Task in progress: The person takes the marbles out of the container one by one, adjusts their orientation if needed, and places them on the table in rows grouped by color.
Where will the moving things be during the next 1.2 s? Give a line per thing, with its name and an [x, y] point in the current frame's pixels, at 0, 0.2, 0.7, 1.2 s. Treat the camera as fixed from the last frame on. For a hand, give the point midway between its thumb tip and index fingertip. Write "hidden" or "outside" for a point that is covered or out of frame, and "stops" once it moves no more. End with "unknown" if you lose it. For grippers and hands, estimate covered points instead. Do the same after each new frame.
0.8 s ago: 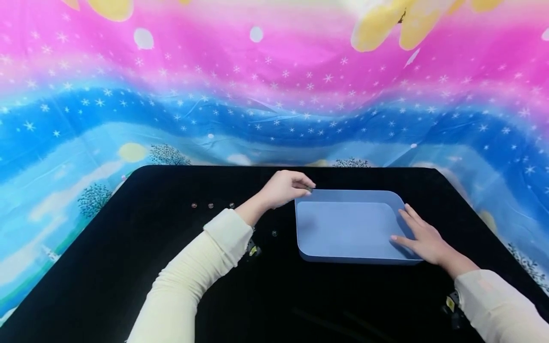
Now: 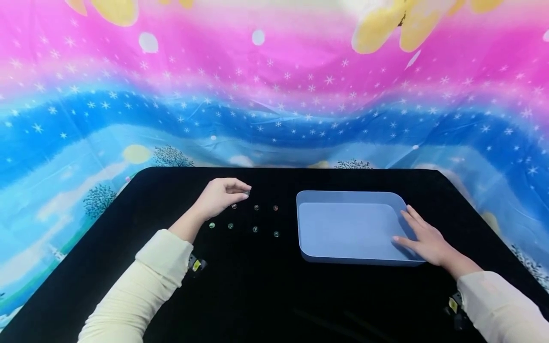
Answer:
green glass marble: [249, 192] [235, 195] [209, 205] [192, 220]
left hand: [251, 193] [237, 196] [212, 207] [195, 220]

